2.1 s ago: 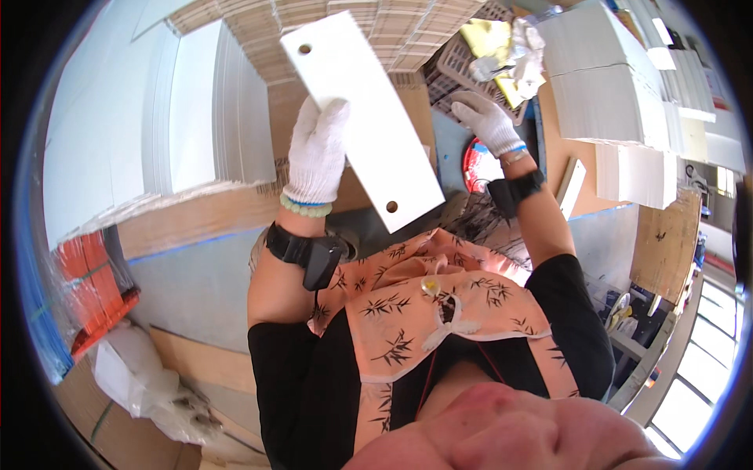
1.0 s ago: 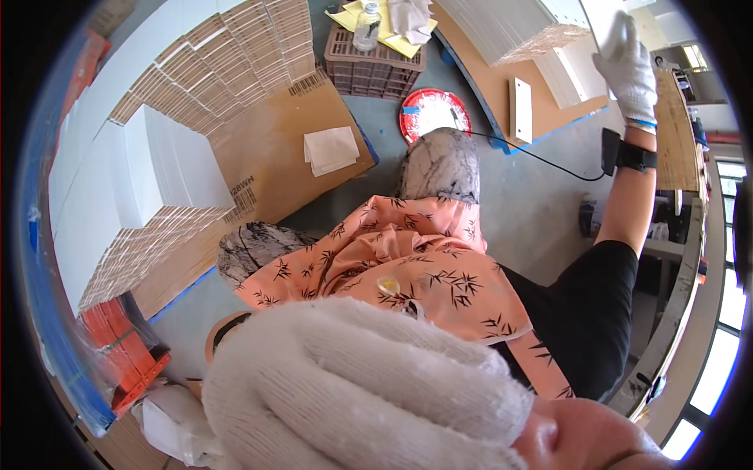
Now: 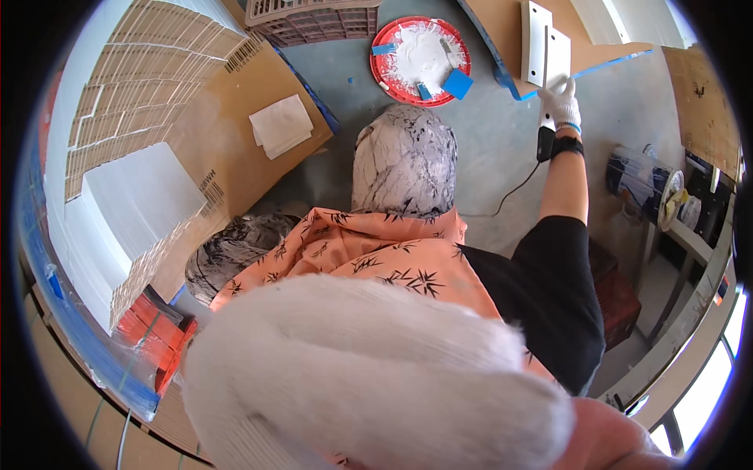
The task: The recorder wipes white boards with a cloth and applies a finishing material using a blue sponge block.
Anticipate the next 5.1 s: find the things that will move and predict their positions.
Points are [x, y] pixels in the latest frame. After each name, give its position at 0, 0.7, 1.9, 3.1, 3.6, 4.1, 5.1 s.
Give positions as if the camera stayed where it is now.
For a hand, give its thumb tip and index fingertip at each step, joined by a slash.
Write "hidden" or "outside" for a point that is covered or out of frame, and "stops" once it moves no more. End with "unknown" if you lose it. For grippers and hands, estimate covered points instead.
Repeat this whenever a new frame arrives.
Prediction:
white board with two holes: [557, 70] [542, 42] [546, 43] [529, 43] stops
white board with two holes: hidden hidden hidden [142, 211] [142, 211] [117, 207] [132, 225]
folded white cloth: [281, 127] [281, 127] [281, 127] [281, 127] [281, 127] [281, 127] [317, 108]
left hand: [433, 440]/[456, 401] [155, 212]/[182, 175] [162, 202]/[191, 175] [143, 231]/[125, 247] [131, 239]/[128, 252] [139, 245]/[141, 242] [117, 270]/[128, 205]
right hand: [540, 92]/[573, 80] [529, 69]/[560, 62] [530, 59]/[557, 55] [443, 47]/[446, 13] [160, 240]/[167, 230] [139, 228]/[144, 222] [328, 91]/[338, 91]

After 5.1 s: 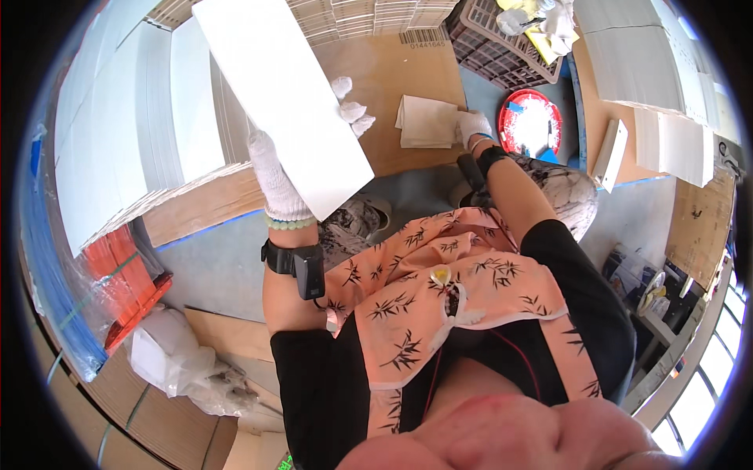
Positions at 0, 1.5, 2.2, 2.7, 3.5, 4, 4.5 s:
white board with two holes: [282, 100] [355, 73] [283, 65] [348, 65] [377, 86] [399, 93] [393, 101]
folded white cloth: [428, 122] [355, 51] [398, 147] [403, 90] [470, 34] [463, 65] [459, 72]
left hand: [239, 132]/[313, 72] [307, 92]/[367, 70] [254, 90]/[301, 51] [306, 90]/[378, 62] [363, 130]/[413, 103] [362, 162]/[414, 113] [362, 137]/[407, 120]
right hand: [456, 115]/[460, 119] [344, 82]/[318, 61] [395, 179]/[378, 158] [411, 154]/[382, 130] [461, 15]/outside [401, 93]/[398, 33] [407, 113]/[394, 49]

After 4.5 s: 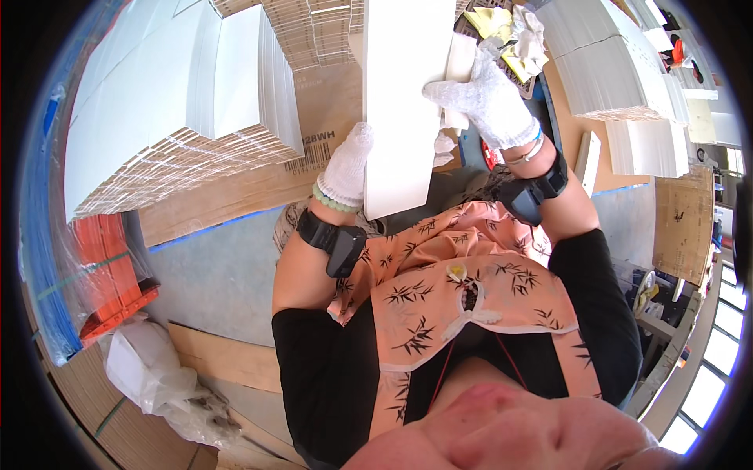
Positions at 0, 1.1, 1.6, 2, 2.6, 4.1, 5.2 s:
white board with two holes: [402, 100] [393, 99] [347, 78] [383, 79] [387, 83] [351, 91] [410, 117]
folded white cloth: [459, 73] [442, 75] [405, 138] [476, 88] [433, 27] [414, 182] [414, 23]
left hand: [379, 120]/[417, 111] [370, 80]/[416, 76] [341, 86]/[369, 80] [377, 83]/[386, 69] [375, 85]/[388, 68] [311, 64]/[358, 40] [403, 116]/[412, 111]
right hand: [423, 92]/[412, 47] [450, 50]/[434, 29] [423, 165]/[412, 155] [493, 91]/[486, 77] [438, 85]/[420, 56] [429, 186]/[416, 173] [417, 78]/[401, 54]

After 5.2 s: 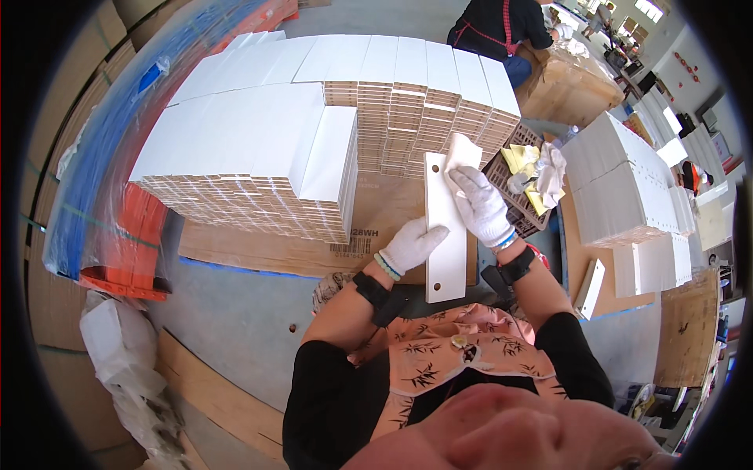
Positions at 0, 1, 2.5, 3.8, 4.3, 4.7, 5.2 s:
white board with two holes: [446, 228] [422, 209] [412, 197] [448, 226] [448, 224] [430, 227] [431, 238]
folded white cloth: [462, 159] [446, 201] [464, 253] [492, 158] [481, 240] [453, 205] [465, 157]
left hand: [442, 226]/[448, 224] [420, 206]/[425, 207] [392, 203]/[403, 190] [446, 245]/[455, 229] [443, 233]/[449, 217] [431, 211]/[440, 205] [427, 220]/[449, 231]
right hand: [457, 200]/[450, 180] [442, 234]/[434, 214] [453, 251]/[446, 233] [494, 150]/[489, 137] [470, 226]/[463, 214] [443, 227]/[442, 210] [444, 189]/[448, 161]

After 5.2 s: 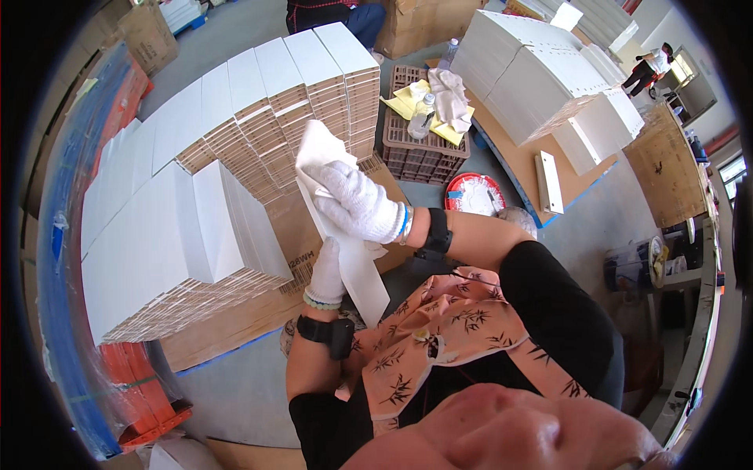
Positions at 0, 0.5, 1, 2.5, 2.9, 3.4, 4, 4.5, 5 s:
white board with two holes: [345, 244] [345, 249] [355, 251] [273, 241] [295, 229] [335, 234] [336, 235] [350, 237] [346, 262]
folded white cloth: [324, 153] [338, 190] [344, 173] [382, 256] [345, 201] [372, 173] [392, 213] stops
left hand: [327, 234]/[361, 224] [315, 227]/[348, 213] [324, 231]/[358, 221] [224, 241]/[262, 191] [259, 233]/[292, 199] [329, 235]/[337, 207] [324, 220]/[324, 218] [341, 228]/[339, 218] [339, 251]/[337, 239]
right hand: [322, 197]/[309, 168] [342, 238]/[328, 216] [348, 212]/[334, 189] [382, 246]/[376, 242] [359, 225]/[351, 208] [363, 166]/[362, 164] [383, 188]/[384, 180] [379, 234]/[371, 234] [500, 217]/[499, 220]

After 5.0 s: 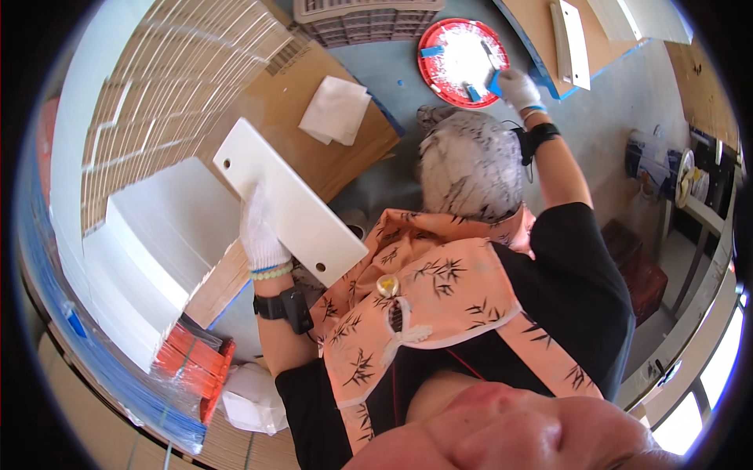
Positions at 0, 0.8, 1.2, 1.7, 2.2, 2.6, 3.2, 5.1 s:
white board with two holes: [289, 202] [306, 199] [323, 187] [355, 197] [357, 198] [362, 195] [362, 196] [378, 190]
small blue sponge block: [472, 92] [471, 90] [492, 61] [427, 59] [392, 80] [381, 88] [386, 84] [309, 82]
left hand: [275, 196]/[272, 176] [281, 181]/[289, 175] [301, 174]/[307, 161] [345, 210]/[354, 179] [347, 211]/[359, 186] [352, 205]/[361, 181] [351, 204]/[360, 182] [374, 190]/[380, 177]
right hand: [497, 79]/[497, 81] [467, 99]/[472, 98] [499, 75]/[493, 63] [457, 61]/[441, 30] [422, 82]/[404, 51] [415, 88]/[396, 58] [414, 84]/[394, 58] [346, 75]/[315, 59]

